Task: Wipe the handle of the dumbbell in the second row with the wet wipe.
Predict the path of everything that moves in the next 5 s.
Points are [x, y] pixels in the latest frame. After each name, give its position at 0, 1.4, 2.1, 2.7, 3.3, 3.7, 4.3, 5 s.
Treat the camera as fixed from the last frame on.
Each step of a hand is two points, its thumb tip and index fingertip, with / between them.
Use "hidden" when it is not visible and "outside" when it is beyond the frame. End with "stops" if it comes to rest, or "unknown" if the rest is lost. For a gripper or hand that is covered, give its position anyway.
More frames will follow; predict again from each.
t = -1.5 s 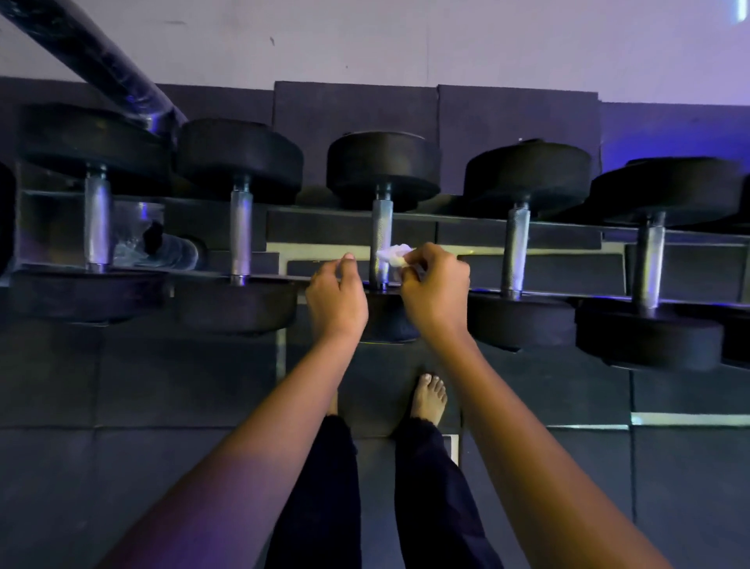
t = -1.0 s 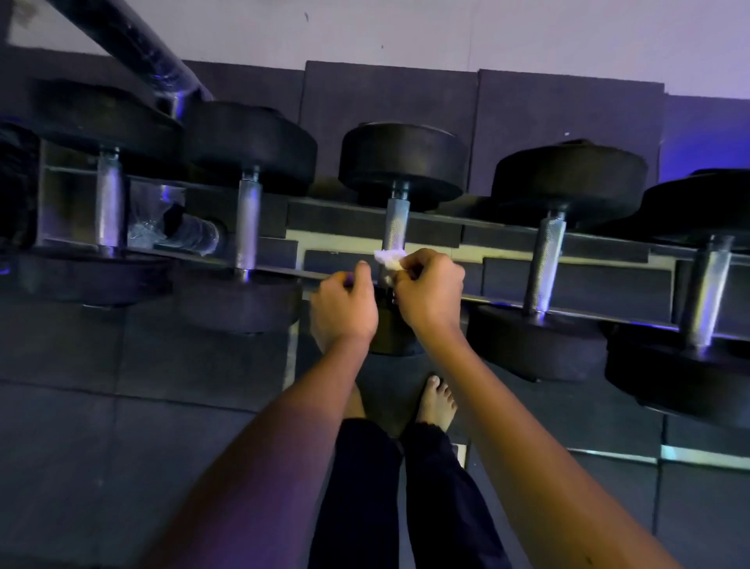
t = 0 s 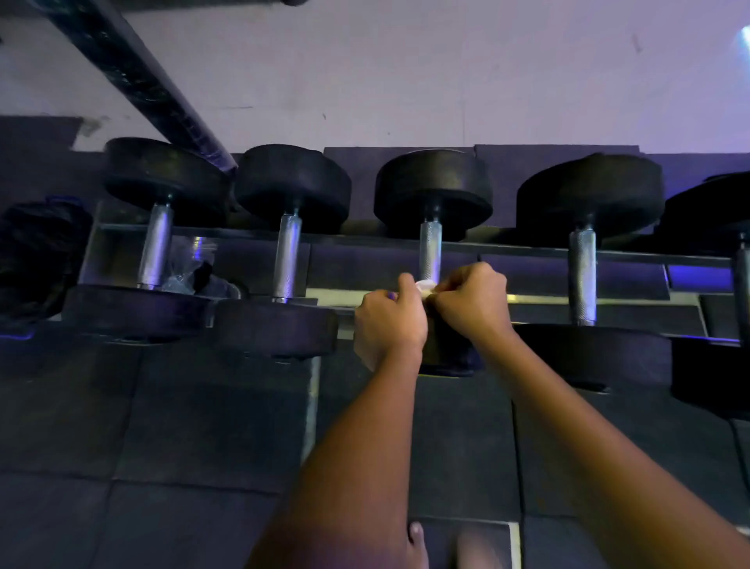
crumpled white wet wipe: [425, 287] [426, 262] [434, 239] [422, 239] [422, 278] [423, 272] [429, 269] [424, 254]
right hand: [426, 291]/[437, 297] [421, 260]/[433, 273] [435, 248]/[443, 244] [428, 240]/[430, 239] [430, 286]/[430, 286] [432, 275]/[431, 279] [429, 268]/[435, 282] [433, 264]/[434, 268]

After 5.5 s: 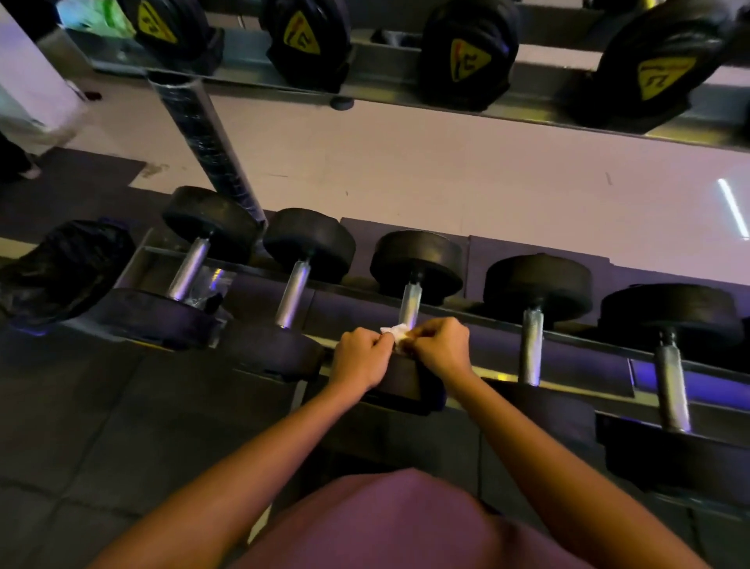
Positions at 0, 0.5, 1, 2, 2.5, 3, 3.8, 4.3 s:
crumpled white wet wipe: [396, 333] [395, 328] [414, 297] [410, 283] [413, 286] [401, 344] [401, 341] [405, 312]
left hand: [387, 333]/[378, 363] [382, 329]/[378, 349] [381, 329]/[386, 348] [380, 330]/[385, 359] [376, 338]/[379, 364] [382, 335]/[396, 346] [368, 342]/[385, 346] [368, 342]/[383, 348]
right hand: [399, 337]/[407, 338] [403, 334]/[407, 332] [416, 306]/[419, 305] [414, 283]/[417, 284] [420, 287]/[420, 288] [412, 349]/[416, 351] [408, 344]/[416, 349] [402, 315]/[414, 321]

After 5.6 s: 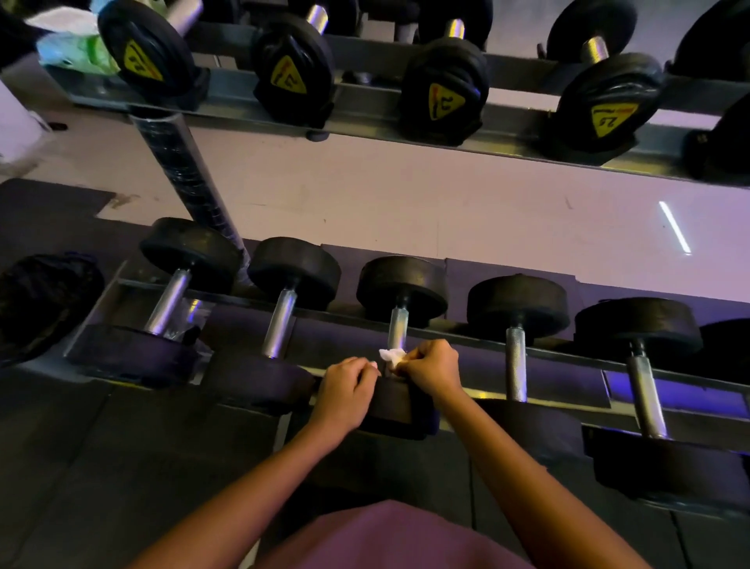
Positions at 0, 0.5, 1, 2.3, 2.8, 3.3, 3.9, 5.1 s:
crumpled white wet wipe: [393, 357] [432, 337] [532, 355] [518, 362] [523, 333] [523, 339] [524, 376] [513, 369]
left hand: [373, 360]/[376, 378] [415, 337]/[421, 357] [508, 352]/[508, 370] [517, 368]/[517, 396] [515, 366]/[517, 396] [514, 368]/[512, 397] [514, 370]/[513, 397] [517, 367]/[523, 399]
right hand: [394, 363]/[404, 366] [434, 348]/[442, 351] [534, 363]/[543, 365] [524, 371]/[529, 370] [524, 340]/[531, 341] [523, 350]/[531, 350] [523, 391]/[530, 392] [516, 374]/[528, 379]

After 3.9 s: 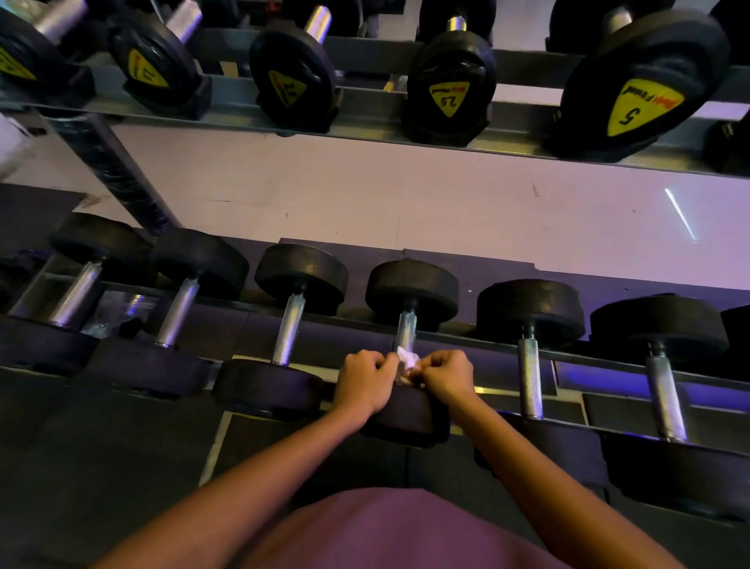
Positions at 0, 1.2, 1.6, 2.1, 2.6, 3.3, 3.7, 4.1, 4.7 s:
crumpled white wet wipe: [408, 359] [396, 352] [399, 314] [398, 331] [404, 365] [408, 315] [412, 315] [400, 370] [408, 361]
left hand: [390, 353]/[390, 379] [391, 349]/[390, 380] [389, 345]/[388, 379] [385, 343]/[385, 365] [387, 343]/[386, 365] [390, 343]/[388, 364] [390, 343]/[390, 368] stops
right hand: [406, 374]/[412, 375] [400, 357]/[407, 361] [401, 317]/[406, 319] [403, 339]/[410, 338] [400, 383]/[415, 383] [414, 320]/[418, 320] [414, 318]/[424, 321] [395, 379]/[409, 378] [416, 372]/[417, 372]

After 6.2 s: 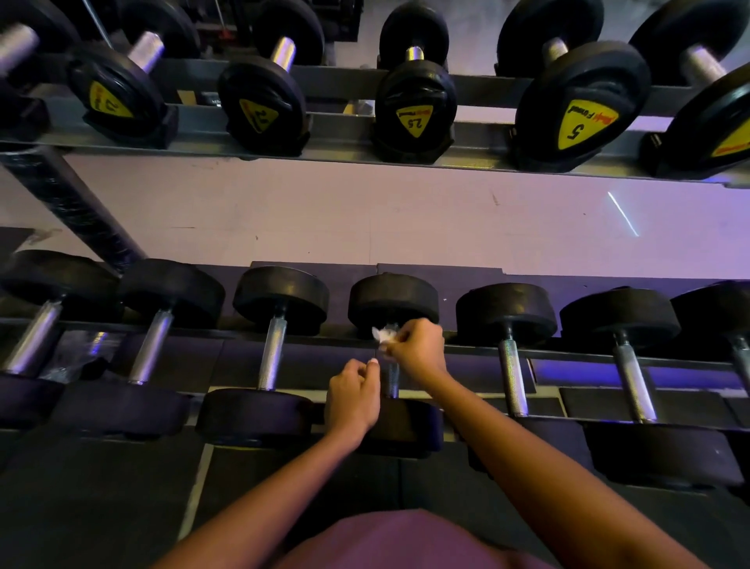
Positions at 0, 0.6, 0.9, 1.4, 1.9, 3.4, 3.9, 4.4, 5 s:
crumpled white wet wipe: [384, 336] [390, 375] [388, 366] [471, 343] [523, 386] [524, 394] [520, 362] [515, 344] [511, 362]
left hand: [371, 357]/[373, 375] [374, 360]/[377, 378] [386, 361]/[380, 364] [452, 341]/[456, 346] [507, 384]/[511, 405] [525, 376]/[517, 404] [525, 372]/[523, 413] [520, 371]/[518, 408] [494, 370]/[502, 401]
right hand: [383, 343]/[391, 343] [390, 380]/[400, 381] [388, 372]/[400, 380] [466, 354]/[483, 359] [527, 399]/[535, 397] [526, 411]/[534, 408] [519, 383]/[531, 377] [516, 352]/[518, 350] [515, 371]/[520, 372]

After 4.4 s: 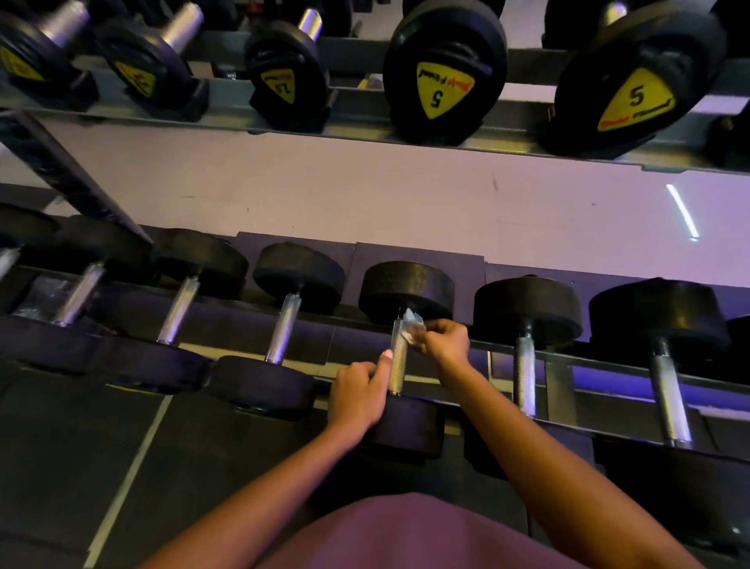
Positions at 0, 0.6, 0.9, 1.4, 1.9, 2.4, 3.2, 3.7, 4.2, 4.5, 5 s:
crumpled white wet wipe: [411, 325] [393, 341] [380, 340] [389, 321] [393, 332] [397, 376] [398, 322] [406, 325] [391, 375] [397, 376] [405, 332]
left hand: [385, 348]/[386, 386] [369, 346]/[379, 379] stops
right hand: [411, 333]/[413, 332] [395, 350]/[399, 351] [387, 346]/[389, 340] [398, 327]/[395, 325] [399, 342]/[398, 343] [399, 394]/[406, 389] [400, 324]/[406, 330] [407, 326]/[414, 332] [390, 391]/[404, 391] [397, 389]/[407, 389] [409, 339]/[411, 340]

